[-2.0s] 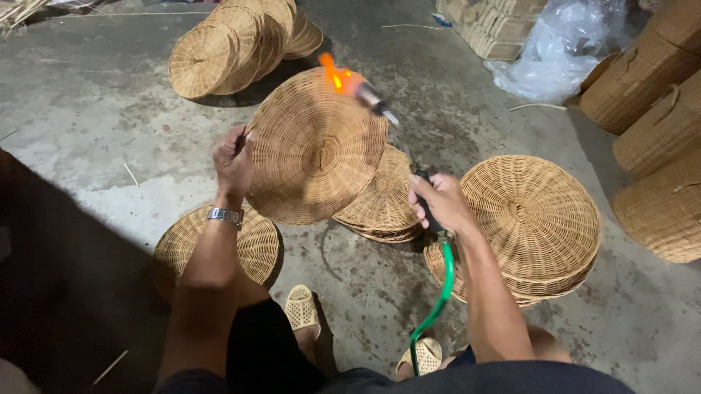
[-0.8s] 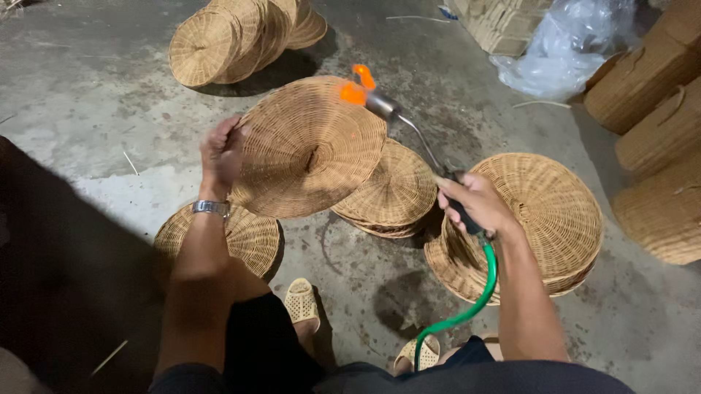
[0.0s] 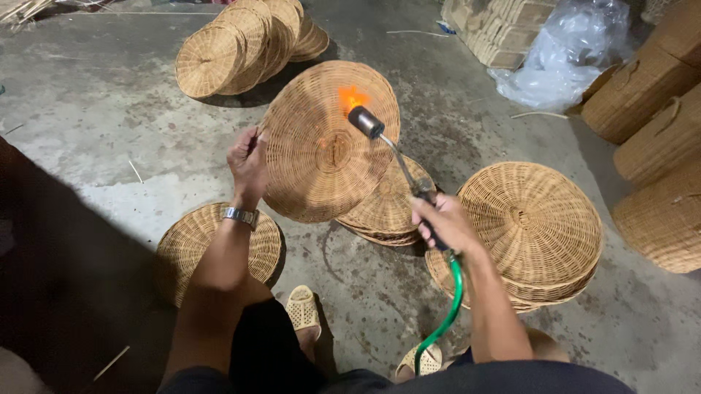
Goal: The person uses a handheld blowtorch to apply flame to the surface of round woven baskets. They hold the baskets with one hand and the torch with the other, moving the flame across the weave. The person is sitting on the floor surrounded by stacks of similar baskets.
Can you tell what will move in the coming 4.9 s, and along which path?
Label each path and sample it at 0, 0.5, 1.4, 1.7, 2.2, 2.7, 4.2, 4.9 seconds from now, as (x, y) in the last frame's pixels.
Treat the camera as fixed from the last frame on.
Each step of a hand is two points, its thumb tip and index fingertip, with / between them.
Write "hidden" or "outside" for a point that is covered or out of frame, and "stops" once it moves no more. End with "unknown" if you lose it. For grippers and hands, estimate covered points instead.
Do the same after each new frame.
blowtorch with green hose: (407, 175) (417, 227) (441, 163) (475, 139) (450, 151) (470, 157) (409, 166) (391, 216)
round woven basket lid: (330, 142) (309, 106) (339, 106) (358, 123) (411, 230) (370, 218) (337, 150) (326, 129)
left hand: (264, 135)/(265, 129) (219, 127)/(225, 119) (242, 139)/(243, 132) (251, 141)/(258, 136) (333, 177)/(335, 151) (332, 179)/(336, 182) (279, 140)/(280, 143) (254, 132)/(261, 129)
right hand: (413, 199)/(416, 217) (426, 251)/(427, 269) (419, 183)/(420, 181) (436, 178)/(445, 175) (453, 211)/(458, 193) (450, 190)/(461, 203) (408, 195)/(418, 212) (395, 242)/(401, 247)

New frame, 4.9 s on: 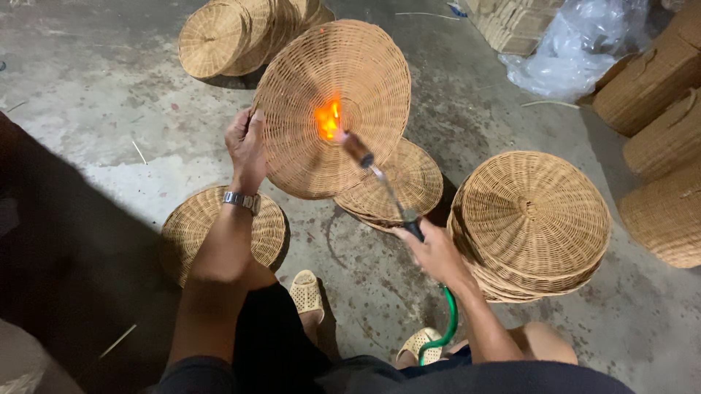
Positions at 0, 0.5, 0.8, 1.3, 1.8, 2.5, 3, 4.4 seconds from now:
blowtorch with green hose: (396, 202) (413, 193) (380, 213) (428, 178) (449, 180) (452, 183) (456, 158) (417, 173)
round woven basket lid: (332, 111) (326, 103) (321, 88) (316, 88) (315, 90) (322, 125) (325, 135) (330, 163)
left hand: (257, 112)/(264, 108) (245, 113)/(253, 106) (236, 107)/(247, 104) (226, 106)/(236, 100) (225, 105)/(237, 100) (245, 112)/(254, 113) (258, 116)/(261, 118) (298, 132)/(294, 136)
right hand: (401, 229)/(406, 234) (410, 219)/(415, 230) (391, 248)/(397, 255) (427, 206)/(429, 224) (448, 206)/(449, 224) (454, 200)/(459, 217) (460, 190)/(453, 194) (413, 202)/(420, 217)

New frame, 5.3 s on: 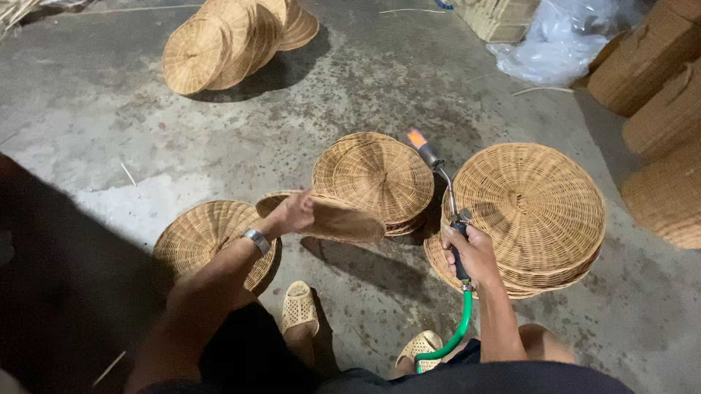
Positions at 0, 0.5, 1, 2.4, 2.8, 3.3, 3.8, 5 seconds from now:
blowtorch with green hose: (452, 200) (459, 208) (390, 197) (395, 184) (420, 141) (389, 175) (387, 179) (397, 191)
round woven basket lid: (323, 218) (316, 221) (325, 166) (307, 125) (305, 123) (295, 114) (284, 105) (275, 99)
left hand: (313, 208)/(311, 198) (308, 208)/(296, 207) (286, 164)/(284, 150) (232, 136)/(233, 125) (227, 133)/(229, 122) (215, 134)/(216, 123) (202, 132)/(203, 123) (193, 131)/(193, 125)
right hand: (447, 227)/(449, 242) (452, 235)/(453, 247) (392, 230)/(396, 240) (399, 216)/(409, 229) (414, 172)/(422, 184) (398, 207)/(407, 216) (394, 214)/(404, 225) (404, 227)/(408, 238)

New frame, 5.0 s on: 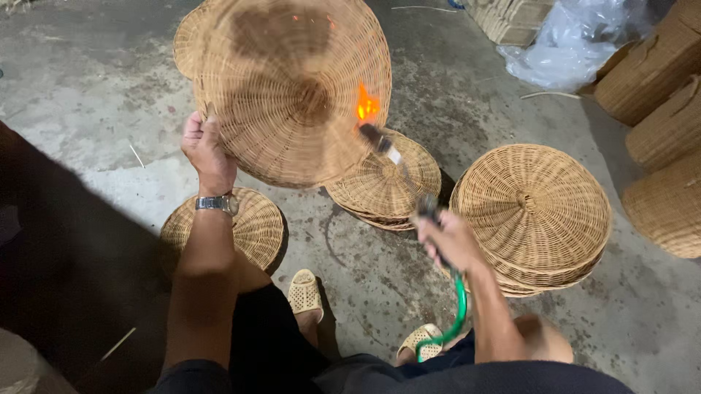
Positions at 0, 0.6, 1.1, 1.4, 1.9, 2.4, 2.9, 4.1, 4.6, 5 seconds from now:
blowtorch with green hose: (413, 187) (422, 165) (461, 126) (498, 114) (473, 125) (402, 198) (366, 203) (441, 148) (427, 159) (445, 171)
round woven basket lid: (295, 88) (304, 90) (344, 93) (362, 110) (381, 199) (346, 114) (336, 99) (314, 130) (324, 115) (320, 114)
left hand: (212, 116)/(212, 110) (217, 116)/(218, 109) (243, 123)/(241, 109) (236, 125)/(259, 113) (318, 164)/(329, 160) (269, 123)/(283, 125) (256, 121)/(268, 116) (260, 123)/(261, 124) (236, 117)/(247, 116) (225, 115)/(236, 118)
right hand: (418, 224)/(421, 235) (416, 203)/(418, 215) (438, 156)/(441, 156) (457, 151)/(469, 156) (460, 178)/(466, 166) (406, 233)/(407, 247) (378, 232)/(383, 250) (442, 170)/(446, 194) (433, 190)/(429, 210) (450, 198)/(441, 207)

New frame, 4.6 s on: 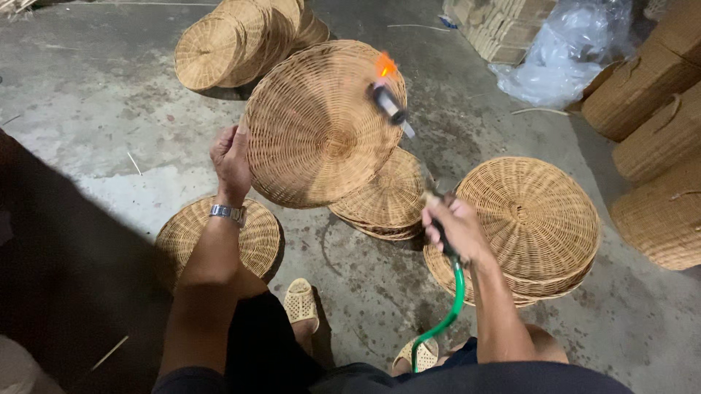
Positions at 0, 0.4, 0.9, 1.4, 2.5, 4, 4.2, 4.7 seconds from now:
blowtorch with green hose: (423, 167) (440, 179) (421, 194) (418, 193) (441, 185) (424, 178) (395, 194) (372, 206)
round woven basket lid: (324, 126) (320, 125) (308, 108) (303, 99) (281, 86) (309, 100) (316, 106) (320, 119)
left hand: (239, 126)/(250, 125) (229, 124)/(239, 127) (213, 126)/(227, 122) (208, 124)/(223, 116) (183, 124)/(198, 109) (214, 119)/(226, 114) (224, 118)/(234, 113) (245, 124)/(254, 122)
right hand: (429, 197)/(425, 216) (445, 205)/(436, 214) (424, 222)/(418, 237) (425, 217)/(416, 227) (449, 216)/(450, 238) (424, 206)/(421, 229) (410, 221)/(415, 243) (387, 230)/(394, 248)

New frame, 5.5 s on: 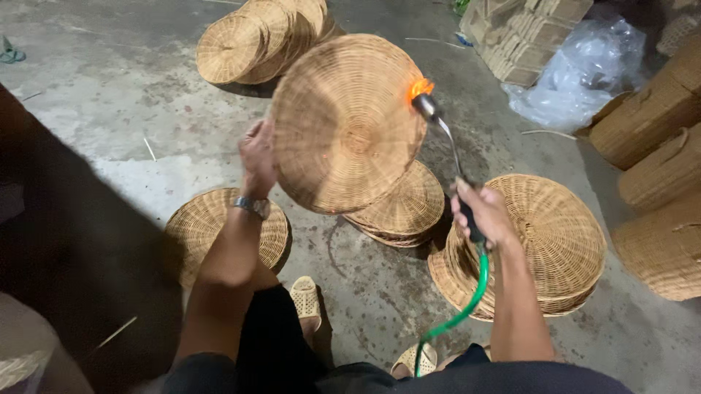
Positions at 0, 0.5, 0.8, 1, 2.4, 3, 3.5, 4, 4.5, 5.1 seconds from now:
blowtorch with green hose: (457, 161) (423, 213) (493, 201) (510, 206) (436, 188) (390, 181) (406, 215) (421, 185) (433, 196) (455, 194)
round woven basket lid: (348, 125) (316, 100) (329, 101) (387, 118) (420, 171) stops
round woven basket lid: (227, 239) (227, 239) (227, 239) (227, 239) (203, 166) (328, 96) (361, 91) (383, 96) (380, 99) (387, 104)
left hand: (265, 119)/(275, 118) (247, 113)/(261, 109) (271, 121)/(285, 117) (345, 156)/(342, 162) (181, 198)/(178, 193) (242, 100)/(249, 103) (268, 104)/(275, 102) (284, 108)/(288, 102) (281, 110)/(285, 104) (288, 112)/(292, 106)
right hand: (458, 182)/(452, 199) (435, 242)/(439, 261) (491, 229)/(484, 248) (505, 237)/(496, 246) (437, 226)/(436, 240) (385, 214)/(389, 229) (407, 235)/(408, 250) (411, 212)/(410, 226) (429, 226)/(425, 234) (441, 217)/(437, 227)

